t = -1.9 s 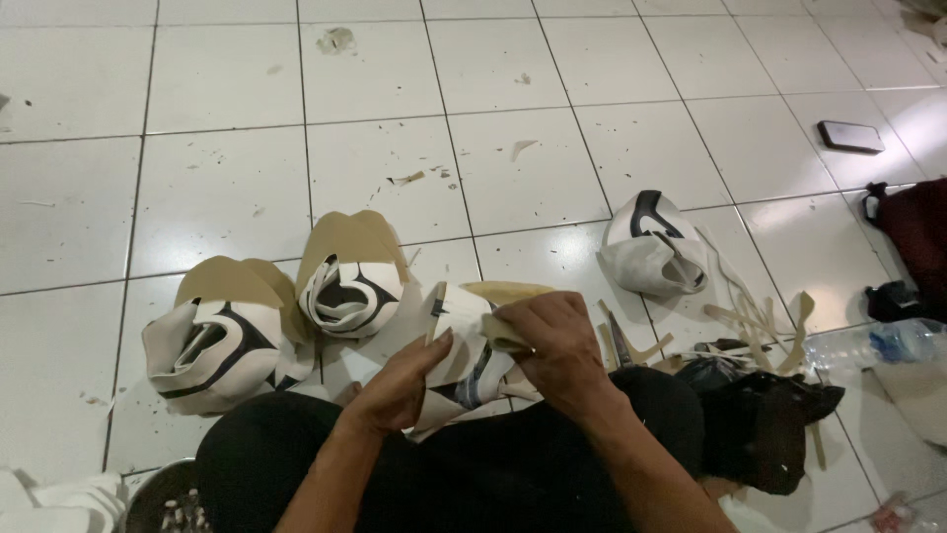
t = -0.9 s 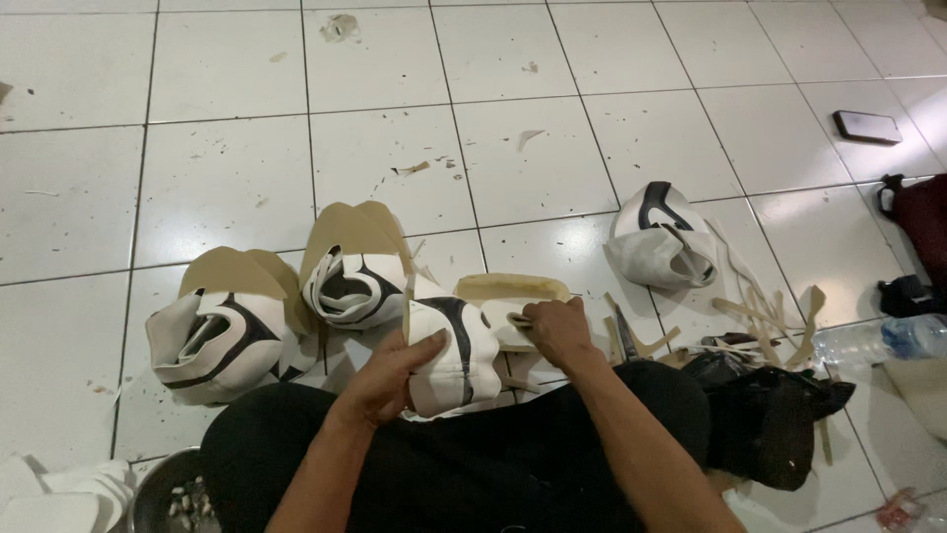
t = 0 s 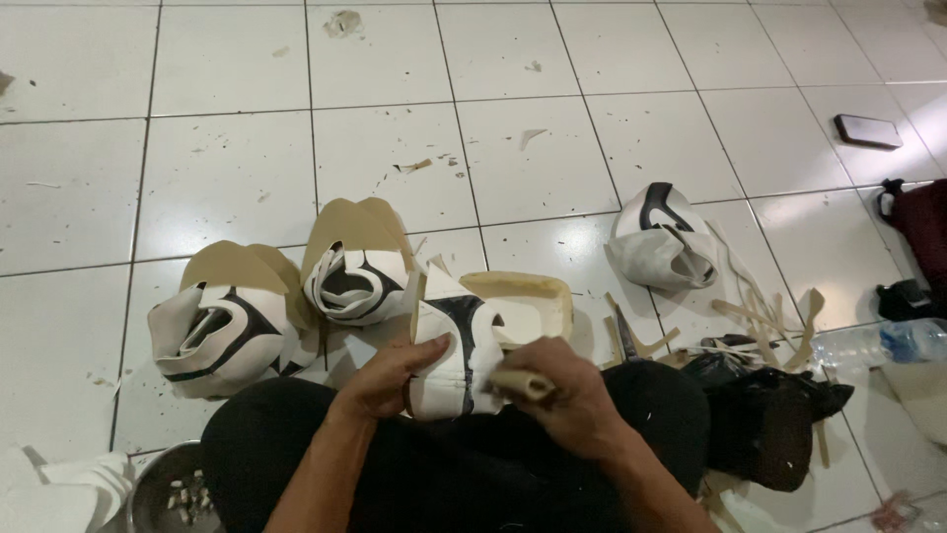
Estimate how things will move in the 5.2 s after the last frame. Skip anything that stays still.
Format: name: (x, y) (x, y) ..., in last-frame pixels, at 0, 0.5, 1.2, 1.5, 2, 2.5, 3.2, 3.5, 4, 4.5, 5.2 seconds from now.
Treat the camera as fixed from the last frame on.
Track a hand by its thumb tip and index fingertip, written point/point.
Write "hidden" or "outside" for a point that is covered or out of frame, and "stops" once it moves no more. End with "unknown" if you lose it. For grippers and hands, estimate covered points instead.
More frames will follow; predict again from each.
white, black and tan shoe upper: (451, 348) (464, 363) (438, 343) (441, 331) (439, 322) (444, 317) (449, 326) (447, 326) (449, 325) (447, 325) (434, 317)
rolled tan glue applicator: (518, 383) (505, 340) (523, 315) (516, 322) (556, 310) (482, 378) (520, 342) (522, 357) (526, 344) (522, 370) (532, 310)
left hand: (449, 349)/(459, 357) (461, 349)/(474, 362) (431, 352)/(433, 331) (436, 330)/(445, 332) (456, 365)/(457, 348) (452, 375)/(455, 356) (451, 379)/(453, 346) (447, 379)/(440, 352) (450, 381)/(443, 344) (448, 377)/(441, 339) (411, 335)/(426, 320)
right hand: (506, 404)/(498, 384) (505, 356)/(494, 333) (521, 329)/(525, 319) (527, 335)/(527, 334) (537, 312)/(544, 300) (491, 389)/(478, 371) (502, 353)/(508, 332) (512, 378)/(508, 355) (518, 356)/(510, 328) (512, 378)/(507, 357) (532, 329)/(535, 314)

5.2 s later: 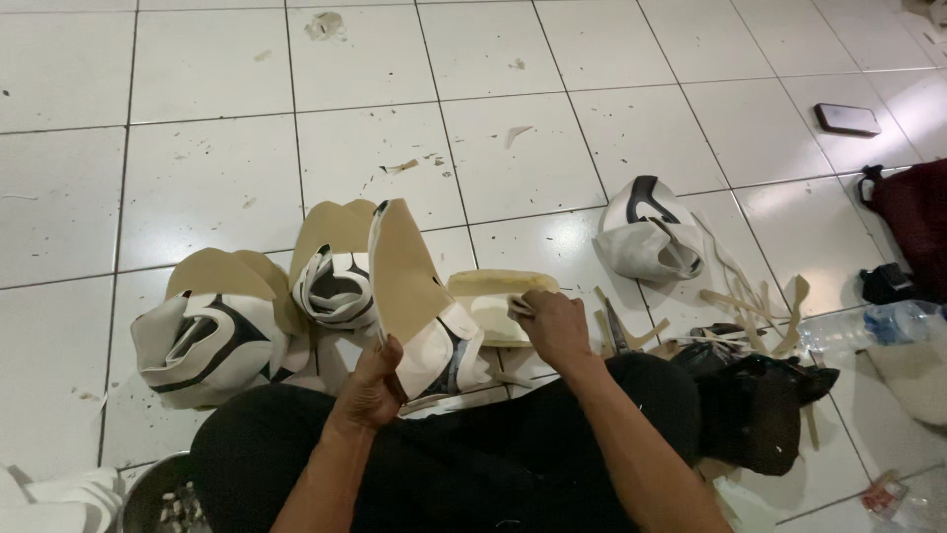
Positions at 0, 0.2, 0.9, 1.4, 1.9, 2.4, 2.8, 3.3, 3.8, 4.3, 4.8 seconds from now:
white, black and tan shoe upper: (422, 317) (429, 315) (432, 317) (433, 316) (429, 312) (418, 323) (434, 320) (448, 329) stops
rolled tan glue applicator: (521, 306) (511, 315) (495, 326) (491, 327) (481, 349) (528, 295) (516, 313) (482, 357) (472, 390) (505, 369) (523, 318)
left hand: (398, 336)/(414, 320) (413, 335)/(425, 316) (428, 342)/(438, 327) (423, 340)/(441, 318) (415, 332)/(435, 326) (419, 350)/(412, 314) (413, 331)/(433, 334) (432, 336)/(436, 342) (430, 332)/(443, 337) (415, 331)/(434, 329) (423, 329)/(448, 329)
right hand: (521, 326)/(523, 310) (527, 327)/(524, 329) (485, 334)/(487, 313) (486, 337)/(489, 322) (474, 366)/(473, 341) (513, 310)/(522, 294) (533, 325)/(523, 320) (485, 373)/(470, 348) (481, 404)/(463, 386) (484, 384)/(481, 367) (506, 325)/(507, 310)

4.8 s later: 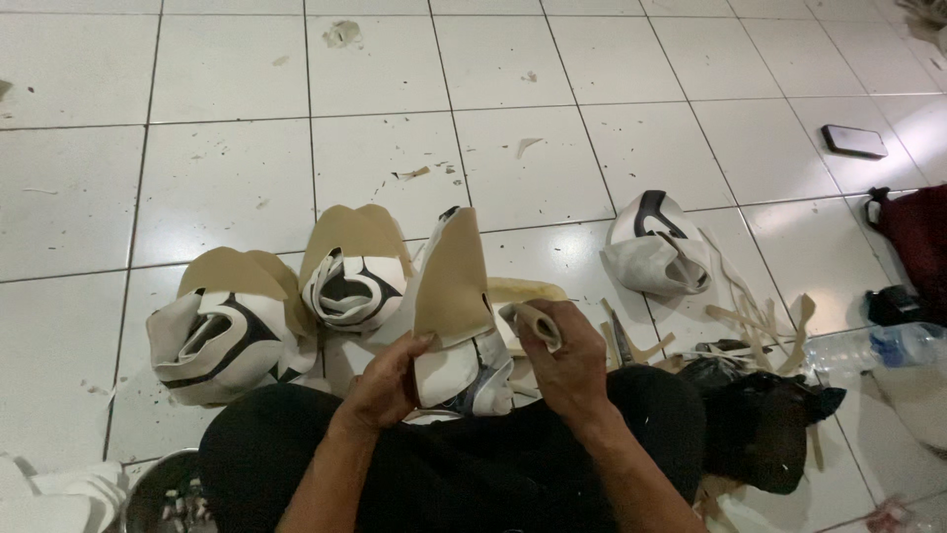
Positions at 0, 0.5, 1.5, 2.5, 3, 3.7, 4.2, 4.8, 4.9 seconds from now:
white, black and tan shoe upper: (457, 329) (447, 315) (420, 309) (509, 402) (533, 355) (500, 430) (486, 431) stops
rolled tan glue applicator: (536, 324) (478, 351) (543, 382) (576, 350) (574, 402) (577, 385) (563, 394) (557, 377) (567, 397)
left hand: (436, 332)/(461, 333) (430, 337)/(454, 331) (379, 307)/(411, 288) (459, 415)/(490, 398) (489, 376)/(513, 327) (476, 344)/(487, 364) (462, 338)/(444, 370) (493, 372)/(482, 336) (491, 355)/(471, 362)
right hand: (519, 331)/(520, 317) (468, 360)/(470, 355) (516, 403)/(510, 386) (554, 381)/(548, 359) (551, 408)/(552, 385) (565, 415)/(549, 394) (558, 429)/(539, 411) (542, 413)/(531, 391) (555, 428)/(538, 396)

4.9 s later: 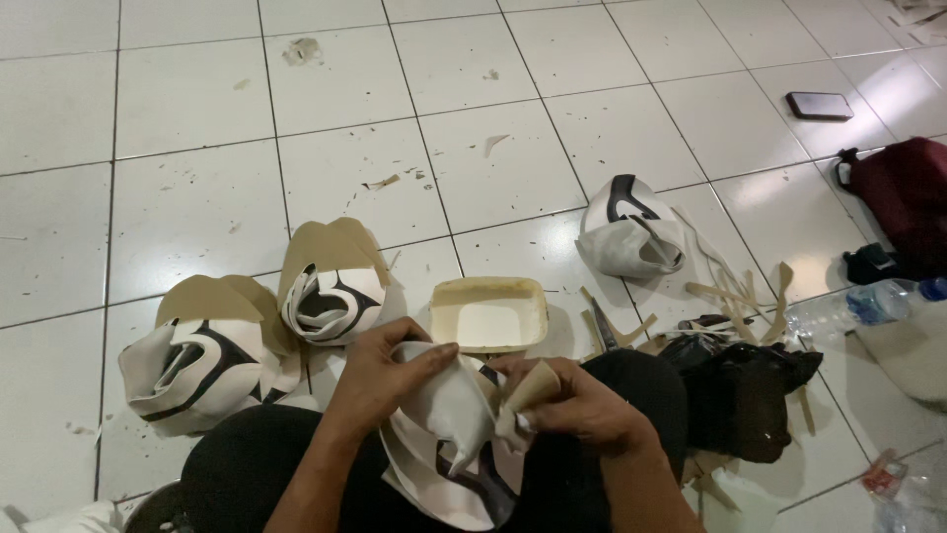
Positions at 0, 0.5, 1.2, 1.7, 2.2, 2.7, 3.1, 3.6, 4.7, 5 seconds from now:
white, black and tan shoe upper: (453, 432) (454, 428) (463, 413) (408, 381) (419, 386) (419, 389) (424, 391) stops
rolled tan glue applicator: (530, 391) (514, 378) (533, 311) (525, 290) (495, 316) (532, 294) (465, 328) (460, 332) (461, 362) (440, 358)
left hand: (454, 358)/(436, 366) (466, 363)/(449, 367) (390, 345)/(420, 355) (366, 362)/(376, 344) (385, 357)/(394, 337) (397, 360)/(402, 342) (385, 353)/(405, 346) (380, 345)/(377, 356) (367, 340)/(372, 360) (287, 353)/(367, 366)
right hand: (518, 423)/(503, 394) (499, 414)/(497, 408) (529, 327)/(498, 322) (520, 310)/(521, 301) (504, 330)/(509, 333) (524, 309)/(533, 295) (458, 334)/(452, 321) (450, 345)/(448, 326) (458, 382)/(455, 359) (439, 382)/(428, 358)

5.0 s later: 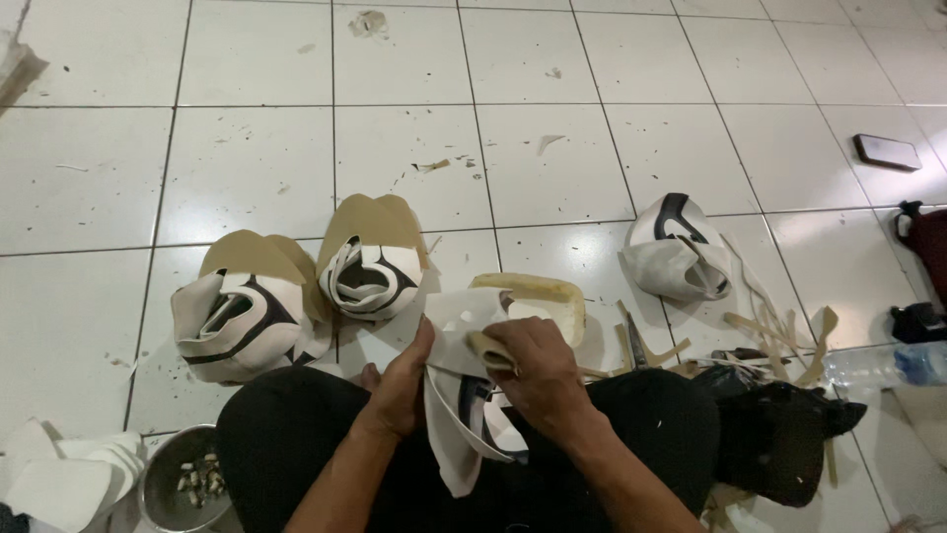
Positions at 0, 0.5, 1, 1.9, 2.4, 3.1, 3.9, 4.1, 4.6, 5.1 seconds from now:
white, black and tan shoe upper: (466, 385) (471, 386) (469, 379) (441, 352) (451, 330) (471, 343) (486, 347) (481, 319) (480, 334) (479, 319)
rolled tan glue applicator: (490, 349) (481, 338) (533, 361) (531, 313) (556, 308) (559, 314) (549, 311) (522, 339) (542, 347) (501, 350)
left hand: (342, 321)/(408, 345) (377, 360)/(438, 347) (418, 320)/(455, 321) (411, 321)/(427, 301) (439, 329)/(446, 296) (457, 343)/(466, 301) (465, 357)/(489, 306) (477, 335)/(465, 287) (463, 361)/(471, 303) (473, 379)/(489, 328)
right hand: (484, 372)/(479, 347) (479, 367)/(472, 338) (521, 374)/(521, 355) (542, 333)/(540, 324) (552, 328)/(558, 325) (538, 326)/(544, 308) (537, 324)/(540, 300) (525, 352)/(521, 318) (536, 350)/(539, 327) (503, 358)/(503, 331)

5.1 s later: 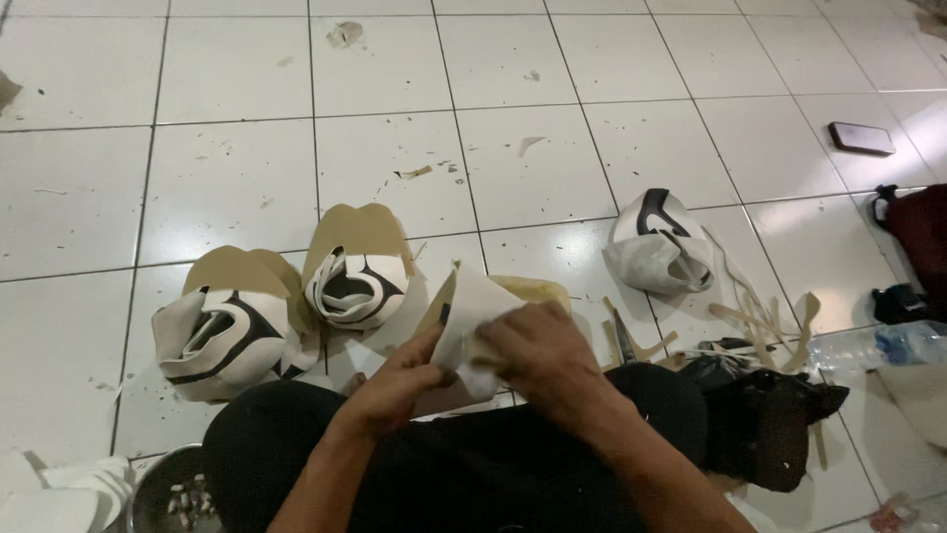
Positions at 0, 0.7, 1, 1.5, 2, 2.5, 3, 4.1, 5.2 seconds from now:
white, black and tan shoe upper: (462, 326) (440, 356) (443, 340) (448, 355) (459, 358) (451, 356) (446, 360) (437, 329) (455, 346)
rolled tan glue applicator: (482, 355) (521, 321) (555, 306) (536, 342) (509, 344) (473, 387) (533, 316) (563, 309) (522, 344)
left hand: (458, 386)/(473, 334) (427, 320)/(435, 328) (431, 329)/(441, 331) (433, 350)/(450, 350) (441, 364)/(452, 361) (440, 349)/(450, 345) (446, 398)/(453, 354) (434, 364)/(432, 347) (439, 419)/(447, 392)
right hand: (485, 363)/(484, 336) (536, 336)/(531, 330) (548, 322)/(555, 315) (512, 356)/(516, 340) (513, 372)/(498, 349) (486, 397)/(471, 375) (527, 331)/(539, 338) (553, 325)/(555, 313) (507, 355)/(507, 334)

